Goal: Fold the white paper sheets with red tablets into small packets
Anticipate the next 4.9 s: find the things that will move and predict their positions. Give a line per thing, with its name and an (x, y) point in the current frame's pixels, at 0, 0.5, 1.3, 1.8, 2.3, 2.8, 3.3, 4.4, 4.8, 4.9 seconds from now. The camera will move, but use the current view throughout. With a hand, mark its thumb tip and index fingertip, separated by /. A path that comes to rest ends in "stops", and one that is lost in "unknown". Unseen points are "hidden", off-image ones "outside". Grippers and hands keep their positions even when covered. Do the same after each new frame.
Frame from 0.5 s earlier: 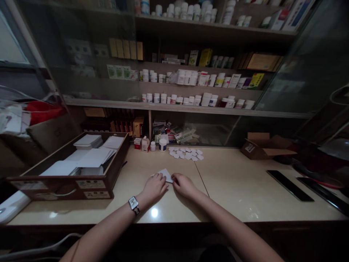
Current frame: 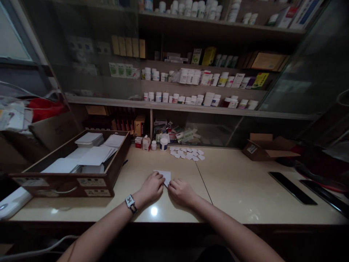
left hand: (163, 185)/(165, 185) (165, 186)/(167, 183) (160, 183)/(167, 178) (163, 183)/(164, 186) (161, 182)/(162, 178) (160, 183)/(167, 179) (160, 185)/(164, 179) (161, 181)/(164, 184) stops
right hand: (170, 189)/(170, 190) (167, 190)/(168, 191) (166, 186)/(164, 189) (165, 180)/(164, 182) (164, 179)/(163, 179) (164, 178)/(164, 177) (166, 190)/(167, 188) (163, 171)/(162, 168) stops

